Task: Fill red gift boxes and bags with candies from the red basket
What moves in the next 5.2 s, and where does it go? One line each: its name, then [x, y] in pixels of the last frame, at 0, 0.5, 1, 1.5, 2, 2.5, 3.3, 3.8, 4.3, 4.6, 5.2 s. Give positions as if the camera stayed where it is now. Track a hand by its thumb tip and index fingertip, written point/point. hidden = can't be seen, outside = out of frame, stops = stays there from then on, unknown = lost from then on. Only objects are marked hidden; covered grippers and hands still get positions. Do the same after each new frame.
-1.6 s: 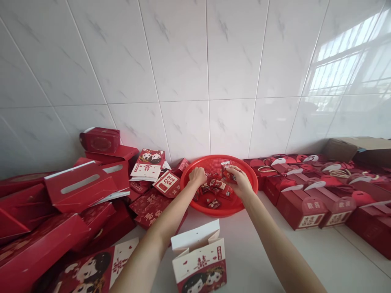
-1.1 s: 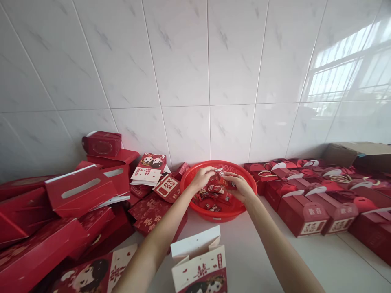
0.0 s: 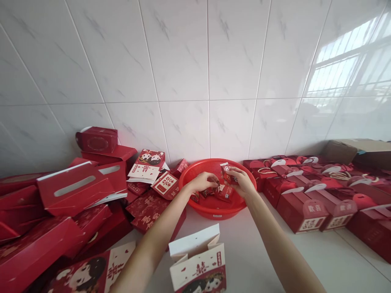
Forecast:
handful of wrapped candies: [226, 172] [223, 172] [220, 174] [218, 174] [211, 180] [217, 175] [214, 182] [213, 183] [210, 186] [210, 186] [218, 175]
left hand: [217, 188]/[219, 186] [210, 181]/[216, 174] [206, 178]/[214, 178] [206, 185]/[209, 174] [206, 185]/[207, 175] [202, 181]/[206, 174] [201, 188]/[208, 183] [205, 188]/[209, 180] [208, 186]/[209, 179] [206, 183]/[208, 178] [198, 187]/[202, 186]
right hand: [225, 171]/[229, 169] [223, 173]/[227, 171] [221, 176]/[223, 172] [220, 176]/[221, 171] [216, 179]/[218, 175] [219, 177]/[221, 173] [217, 181]/[221, 179] [217, 181]/[219, 180] [211, 188]/[215, 186] [211, 186]/[215, 185] [221, 176]/[224, 173]

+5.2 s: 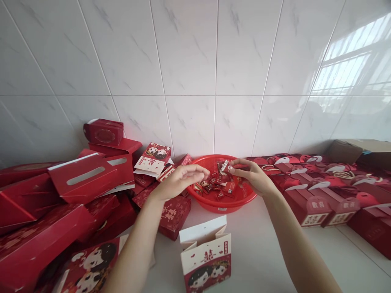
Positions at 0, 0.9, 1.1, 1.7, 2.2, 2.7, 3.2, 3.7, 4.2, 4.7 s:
cartoon couple gift bag with white top: [206, 256] [220, 229] [220, 231] [218, 232] [218, 229] [218, 231] stops
handful of wrapped candies: [225, 168] [231, 182] [227, 190] [218, 201] [216, 191] [218, 175] [222, 188] hidden hidden hidden
left hand: [206, 179]/[210, 178] [215, 210]/[223, 207] [216, 221]/[221, 203] [212, 226]/[216, 193] [214, 211]/[211, 206] [209, 174]/[204, 186] [216, 195]/[214, 196] [214, 220]/[216, 199] stops
right hand: [229, 170]/[231, 167] [236, 184]/[235, 179] [230, 191]/[228, 189] [222, 201]/[213, 200] [221, 192]/[214, 188] [233, 173]/[230, 174] [233, 181]/[234, 187] [224, 196]/[224, 204] [208, 180]/[211, 194] [207, 186]/[205, 192]

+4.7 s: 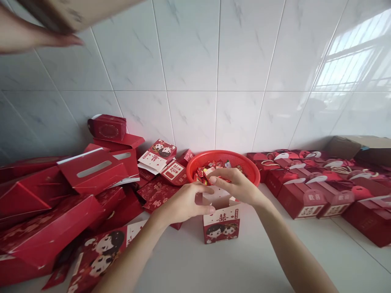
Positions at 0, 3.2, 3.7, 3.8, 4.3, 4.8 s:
red gift bag with oval window: [93, 171] [93, 171] [146, 218] [146, 218] [148, 224] [201, 227]
left hand: [217, 210]/[217, 193] [180, 178]/[182, 174] [156, 185]/[149, 190] [152, 186]/[147, 191] [147, 189]/[150, 186] [197, 188]/[199, 178]

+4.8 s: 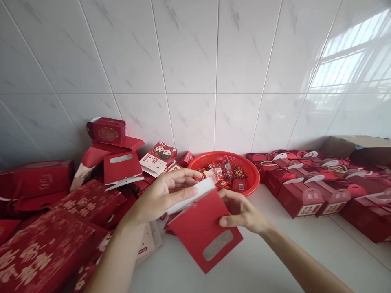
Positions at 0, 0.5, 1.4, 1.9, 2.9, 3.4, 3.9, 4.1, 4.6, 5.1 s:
red gift bag with oval window: [205, 228] [244, 222] [222, 240] stops
handful of red wrapped candies: hidden hidden hidden [219, 168] [236, 162] [238, 162] [235, 162] [233, 165] [235, 162] [236, 164]
left hand: [200, 189]/[201, 180] [235, 203]/[236, 208] [208, 189]/[211, 191] [215, 167]/[213, 169] [223, 176]/[226, 172] [222, 191]/[225, 185] [228, 166]/[225, 162] [229, 169]/[226, 163] [213, 190]/[217, 186] [216, 165]/[219, 164]
right hand: [222, 223]/[215, 206] [253, 229]/[243, 206] [227, 198]/[215, 177] [217, 176]/[213, 174] [234, 156]/[237, 157] [236, 156]/[239, 157] [235, 158]/[237, 158] [232, 161]/[233, 160] [235, 160]/[238, 160] [233, 161]/[237, 161]

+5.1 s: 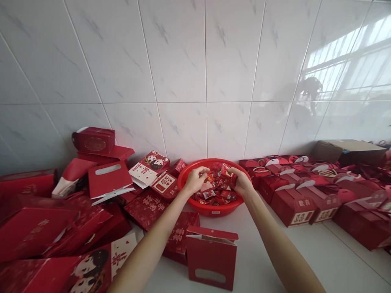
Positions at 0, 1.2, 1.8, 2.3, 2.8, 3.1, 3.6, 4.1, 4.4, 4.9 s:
red gift bag with oval window: [211, 259] [213, 251] [217, 235] [218, 234] [219, 234] [219, 233] [218, 233] [215, 225] [205, 220] [213, 220]
handful of red wrapped candies: [228, 173] [238, 198] [221, 203] [216, 205] [214, 193] [217, 192] hidden hidden hidden hidden
left hand: [208, 174]/[211, 172] [205, 230]/[214, 229] [213, 221]/[214, 198] [214, 220]/[216, 207] [216, 221]/[216, 202] [215, 221]/[215, 201] [215, 221]/[216, 201] [204, 200]/[210, 195] [192, 185]/[194, 184] [197, 191]/[196, 174]
right hand: [225, 169]/[228, 169] [234, 191]/[229, 186] [219, 199]/[211, 192] [216, 196]/[209, 199] [210, 196]/[207, 192] [218, 188]/[217, 188] [212, 196]/[209, 199] [218, 198]/[213, 184] [214, 190]/[208, 181] [216, 185]/[215, 189]

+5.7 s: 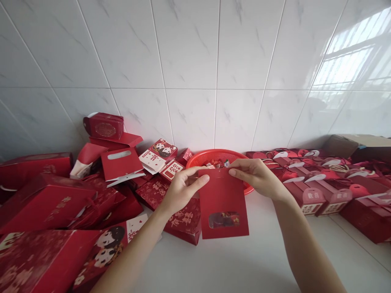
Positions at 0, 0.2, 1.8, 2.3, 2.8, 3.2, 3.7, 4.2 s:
red floral gift bag with gold characters: [184, 221] [184, 221] [184, 221] [184, 221] [184, 221] [178, 220] [220, 224] [208, 211]
left hand: [210, 178]/[213, 170] [210, 174]/[213, 175] [215, 187]/[215, 196] [215, 188]/[216, 198] [191, 170]/[191, 170] [188, 170]/[189, 170] [194, 180]/[203, 175] [202, 178]/[205, 183]

